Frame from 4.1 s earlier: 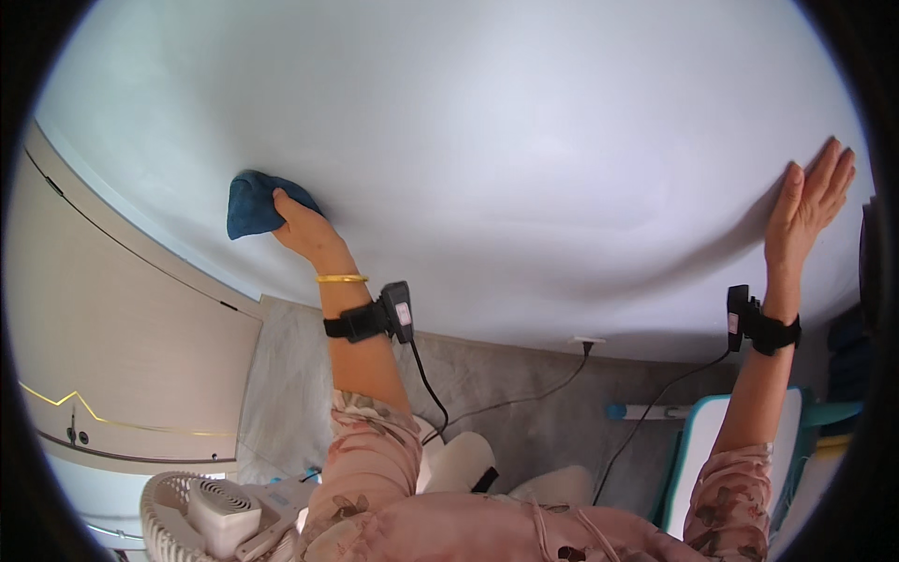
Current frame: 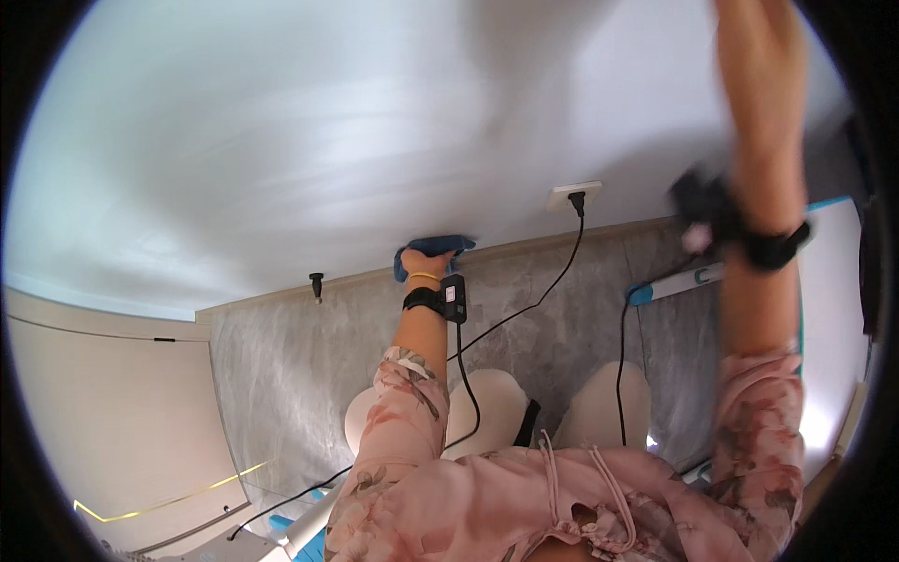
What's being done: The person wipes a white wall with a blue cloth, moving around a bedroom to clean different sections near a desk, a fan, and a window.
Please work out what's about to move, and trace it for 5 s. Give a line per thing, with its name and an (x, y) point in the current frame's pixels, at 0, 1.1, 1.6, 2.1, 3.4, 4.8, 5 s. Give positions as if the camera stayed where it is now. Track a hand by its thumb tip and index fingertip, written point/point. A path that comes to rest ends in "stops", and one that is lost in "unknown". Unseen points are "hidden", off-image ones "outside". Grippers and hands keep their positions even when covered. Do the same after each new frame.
blue cloth: (434, 250) (528, 228) (564, 123) (446, 236) (467, 269) (538, 250) (489, 260)
left hand: (411, 238)/(426, 233) (314, 120)/(261, 101) (219, 128)/(149, 127) unknown

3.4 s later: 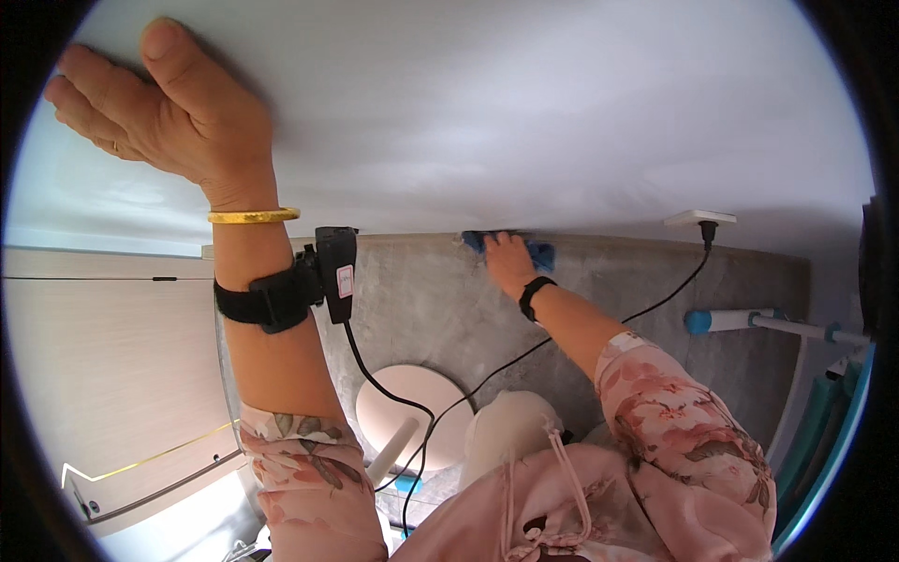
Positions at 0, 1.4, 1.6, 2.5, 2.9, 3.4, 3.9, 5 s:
blue cloth: (511, 247) (594, 241) (548, 250) (630, 245) (641, 255) (657, 251) (727, 247) (817, 194)
right hand: (503, 256)/(503, 249) (569, 249)/(573, 241) (539, 248)/(535, 235) (626, 238)/(636, 235) (649, 263)/(648, 250) (658, 247)/(667, 248) (734, 243)/(734, 242) (796, 191)/(815, 189)

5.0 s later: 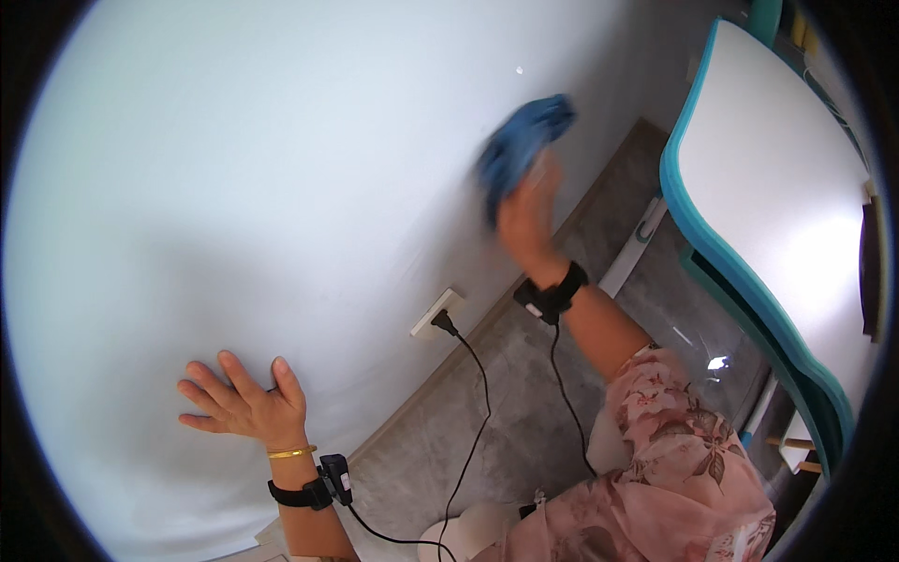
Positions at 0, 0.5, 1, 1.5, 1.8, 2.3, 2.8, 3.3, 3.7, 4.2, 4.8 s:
blue cloth: (520, 148) (361, 215) (302, 218) (521, 202) (472, 299) (416, 327) (423, 327) (348, 399) (417, 390) (529, 241) (545, 266)
left hand: (275, 362)/(216, 348) (271, 353)/(217, 337) (266, 363)/(198, 331) (297, 334)/(236, 295) (306, 339)/(244, 302) (272, 369)/(211, 345) unknown
right hand: (501, 179)/(512, 150) (402, 257)/(375, 250) (345, 305)/(306, 296) (505, 245)/(499, 222) (467, 336)/(458, 323) (413, 361)/(385, 340) (429, 337)/(412, 324) (355, 431)/(347, 426) (430, 391)/(419, 376) (528, 259)/(544, 220) (546, 259)/(563, 252)

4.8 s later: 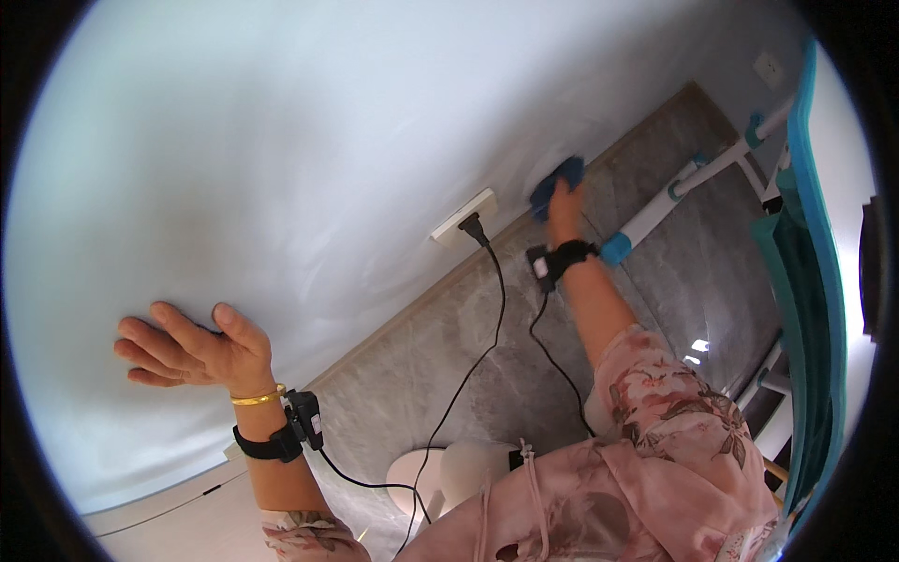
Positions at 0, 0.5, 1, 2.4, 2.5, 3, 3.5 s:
blue cloth: (556, 185) (491, 246) (534, 201) (413, 288) (386, 274) (386, 290) outside
right hand: (559, 178)/(577, 175) (503, 216)/(490, 221) (526, 193)/(540, 182) (410, 270)/(413, 257) (379, 265)/(386, 232) (397, 307)/(377, 297) unknown

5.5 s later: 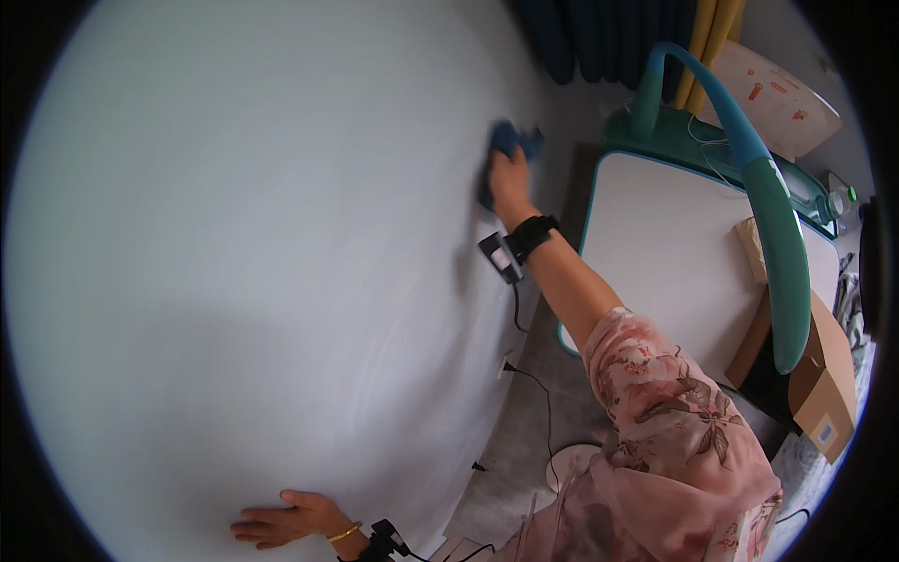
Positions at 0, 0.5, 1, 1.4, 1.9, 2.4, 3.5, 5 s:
blue cloth: (507, 149) (499, 226) (520, 114) (271, 431) outside hidden (402, 376) (500, 418)
left hand: (280, 496)/(240, 514) (283, 499)/(236, 519) (313, 491)/(268, 511) (309, 483)/(269, 495) (262, 466)/(220, 481) (275, 456)/(238, 462) (241, 467)/(200, 472) (493, 440)/(491, 403)
right hand: (487, 160)/(488, 153) (483, 238)/(491, 227) (484, 134)/(488, 128) (305, 420)/(297, 422) (117, 76)/(117, 41) unknown

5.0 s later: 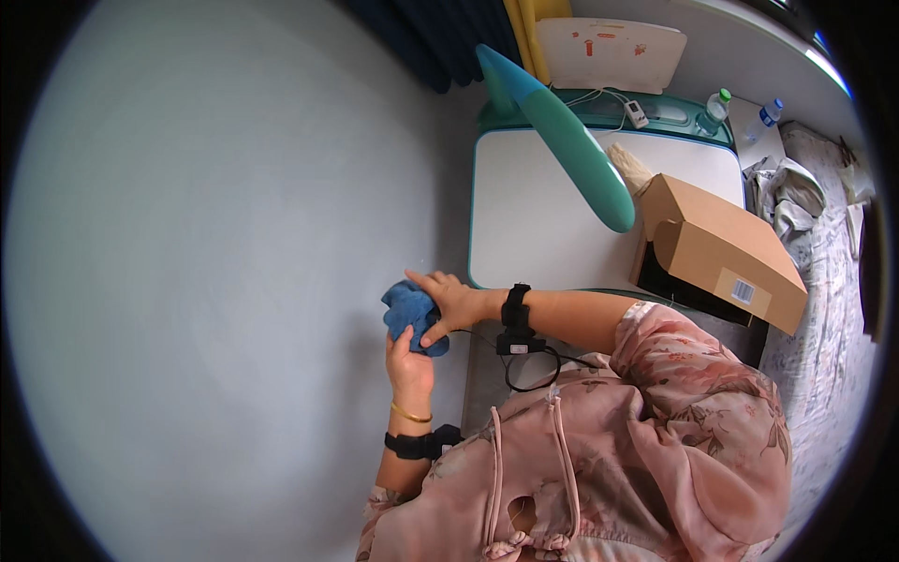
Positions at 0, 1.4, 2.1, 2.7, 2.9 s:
blue cloth: (413, 316) (466, 213) (432, 142) (431, 117) (385, 139)
left hand: (407, 328)/(405, 307) (283, 324)/(242, 321) (287, 329)/(246, 329) stops
right hand: (429, 346)/(410, 277) (450, 255)/(451, 252) (431, 192)/(436, 168) (419, 133)/(424, 112) (397, 184)/(391, 157)

